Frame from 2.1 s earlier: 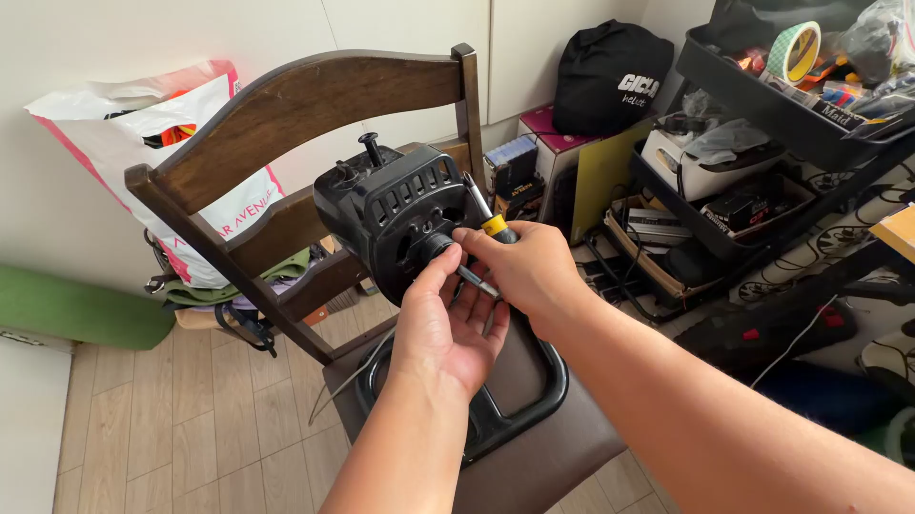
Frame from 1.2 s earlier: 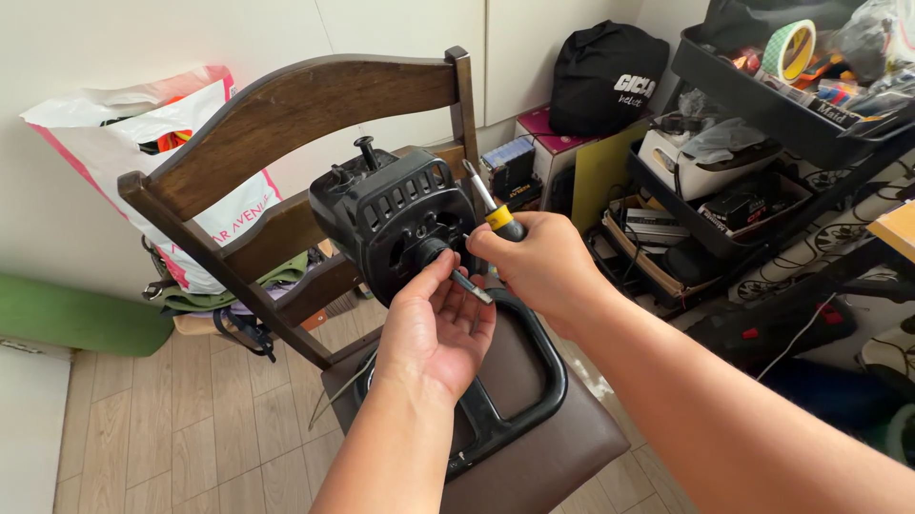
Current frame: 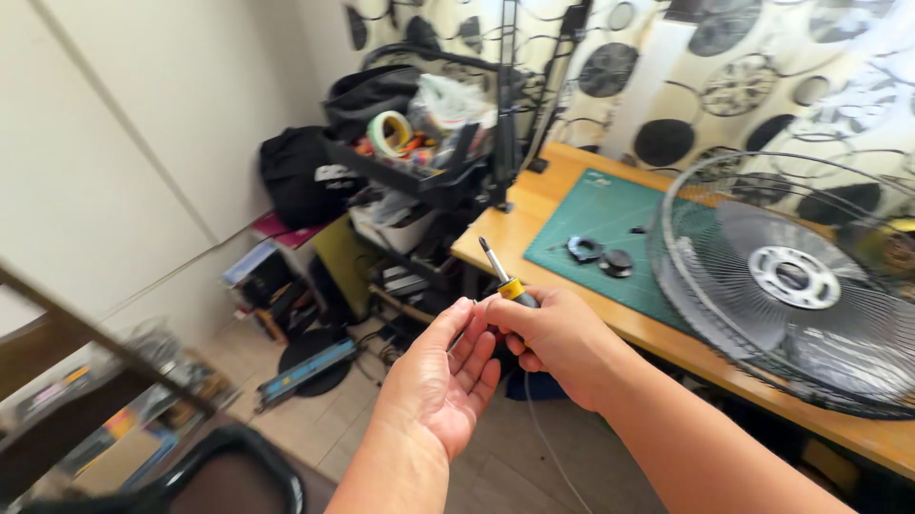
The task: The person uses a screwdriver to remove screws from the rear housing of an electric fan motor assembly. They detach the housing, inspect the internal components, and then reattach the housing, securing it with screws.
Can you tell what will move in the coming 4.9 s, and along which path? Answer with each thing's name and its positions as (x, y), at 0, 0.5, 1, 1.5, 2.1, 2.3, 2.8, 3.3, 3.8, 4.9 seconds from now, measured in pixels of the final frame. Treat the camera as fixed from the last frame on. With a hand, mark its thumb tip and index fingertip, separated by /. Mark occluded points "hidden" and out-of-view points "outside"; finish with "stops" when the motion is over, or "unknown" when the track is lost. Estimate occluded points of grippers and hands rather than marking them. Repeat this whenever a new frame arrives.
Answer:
yellow and black screwdriver: (510, 288) (569, 257) (572, 257) (584, 255) (459, 281) (311, 357) (58, 485) (46, 495) (38, 487) (40, 487)
left hand: (462, 302)/(468, 309) (526, 260)/(526, 271) (539, 249)/(536, 256) (541, 240)/(540, 245) (381, 325)/(388, 316) (262, 411)/(276, 399) (24, 502)/(58, 471) (10, 500)/(30, 472) (7, 493)/(27, 466) (4, 464)/(31, 490)
right hand: (484, 306)/(492, 323) (545, 261)/(546, 277) (553, 254)/(551, 268) (565, 251)/(562, 262) (449, 305)/(449, 294) (310, 388)/(317, 367) (60, 503)/(76, 487) outside/(56, 486) outside/(56, 484) outside/(63, 466)

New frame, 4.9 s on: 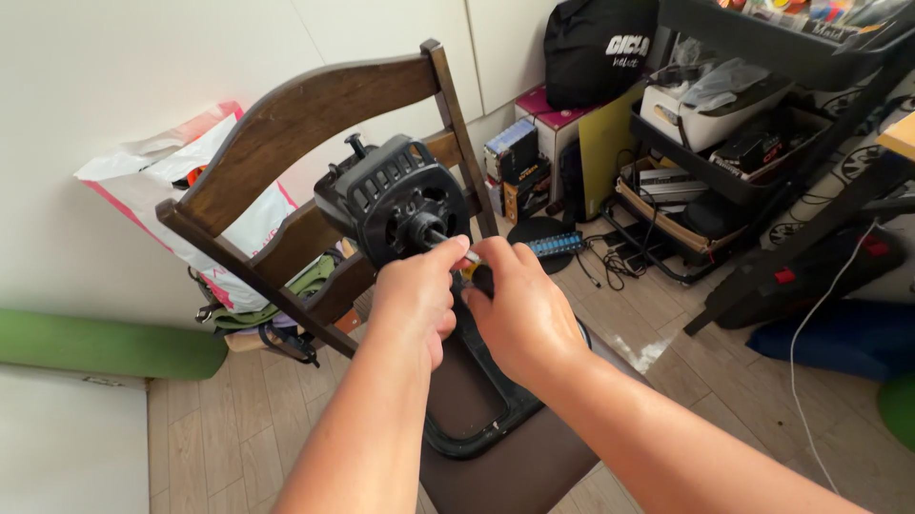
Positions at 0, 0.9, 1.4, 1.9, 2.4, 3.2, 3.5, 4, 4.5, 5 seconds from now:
yellow and black screwdriver: (473, 266) (469, 276) (471, 270) (478, 271) (472, 274) (472, 277) (460, 292) (473, 282) (474, 276) (480, 281)
left hand: (459, 236)/(466, 266) (448, 250)/(469, 247) (447, 256)/(456, 270) (454, 259)/(462, 275) (449, 258)/(460, 270) (458, 253)/(471, 265) (448, 261)/(468, 261) (463, 257)/(477, 263) stops
right hand: (476, 298)/(483, 256) (505, 254)/(476, 310) (469, 306)/(486, 264) (483, 298)/(494, 269) (483, 282)/(497, 274) (471, 295)/(492, 283) (487, 292)/(480, 317) (469, 323)/(502, 279) (471, 308)/(488, 283) (490, 287)/(486, 297)

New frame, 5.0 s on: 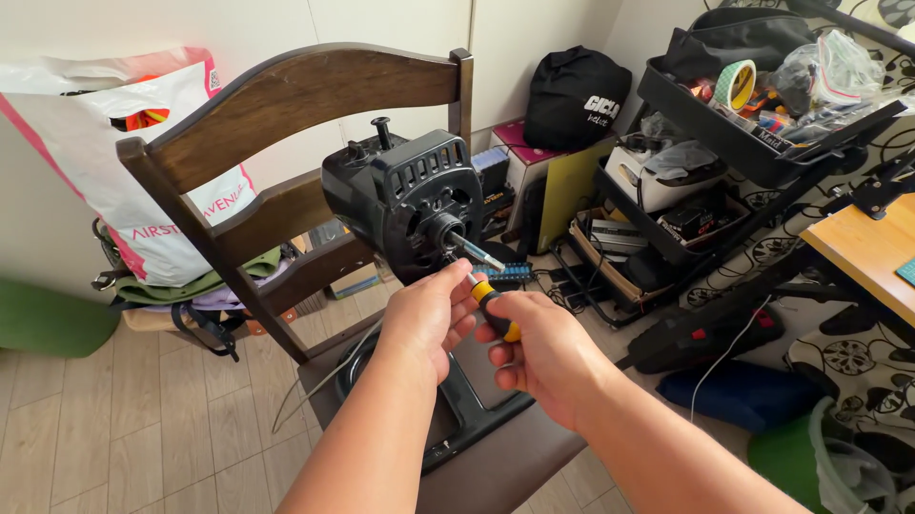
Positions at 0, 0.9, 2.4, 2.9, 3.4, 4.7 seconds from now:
left hand: (462, 266)/(471, 271) (464, 272)/(469, 268) (442, 252)/(457, 260) (438, 261)/(460, 264) (444, 263)/(466, 260) (443, 257)/(458, 258)
right hand: (498, 298)/(486, 308) (503, 287)/(489, 301) (499, 282)/(480, 282) (472, 318)/(488, 269) (509, 288)/(516, 269) (484, 321)/(499, 292)

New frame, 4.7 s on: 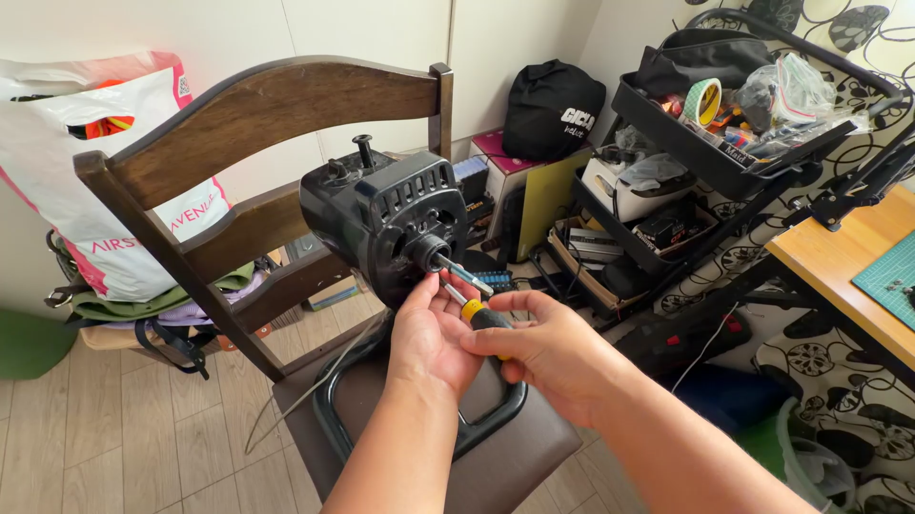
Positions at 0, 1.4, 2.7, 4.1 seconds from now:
yellow and black screwdriver: (473, 310) (529, 337) (903, 315) (856, 314)
small dark screw: (442, 281) (488, 302) hidden hidden
left hand: (431, 271)/(446, 272) (467, 287)/(478, 298) (874, 307)/(855, 311) (843, 321)/(824, 299)
right hand: (473, 336)/(487, 306) (544, 367)/(535, 340) (890, 317)/(873, 313) (849, 328)/(884, 319)

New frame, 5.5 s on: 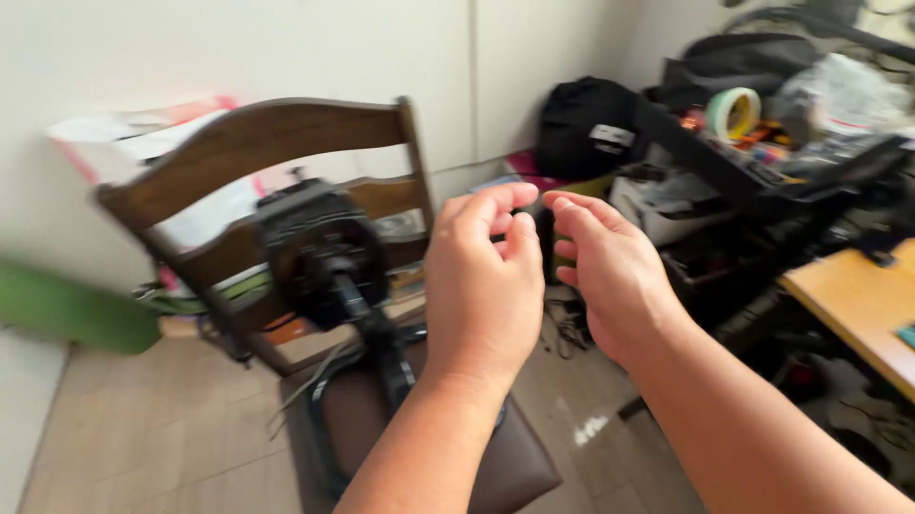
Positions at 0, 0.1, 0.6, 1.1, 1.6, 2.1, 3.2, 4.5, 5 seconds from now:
black plastic motor housing cover: (326, 261) (326, 261) (326, 261) (339, 266) (347, 268) (347, 274) (358, 310) outside hidden
left hand: (518, 219)/(524, 199) (418, 219)/(421, 200) (324, 282)/(291, 273) (338, 278)/(313, 294) (342, 287)/(315, 292) (339, 291)/(314, 290) (359, 314)/(329, 325) outside outside
right hand: (564, 207)/(545, 202) (502, 223)/(488, 212) (409, 241)/(417, 228) (400, 232)/(411, 242) (409, 246)/(418, 241) (406, 239)/(419, 237) (434, 262)/(438, 269) outside unknown

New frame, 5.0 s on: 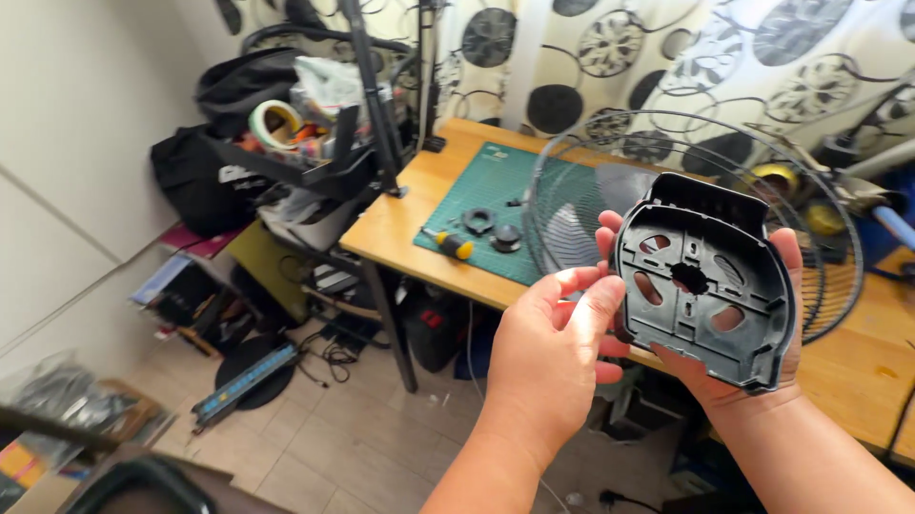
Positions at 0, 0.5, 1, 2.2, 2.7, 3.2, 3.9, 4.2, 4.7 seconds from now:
black plastic motor housing cover: (696, 281) (695, 255) (614, 241) outside outside outside outside outside outside
left hand: (617, 284)/(611, 276) (621, 291)/(597, 270) (542, 288)/(528, 270) outside outside outside outside outside outside
right hand: (798, 224)/(655, 197) (789, 199)/(678, 184) (698, 193)/(609, 189) (62, 425)/(73, 437) outside outside outside outside outside

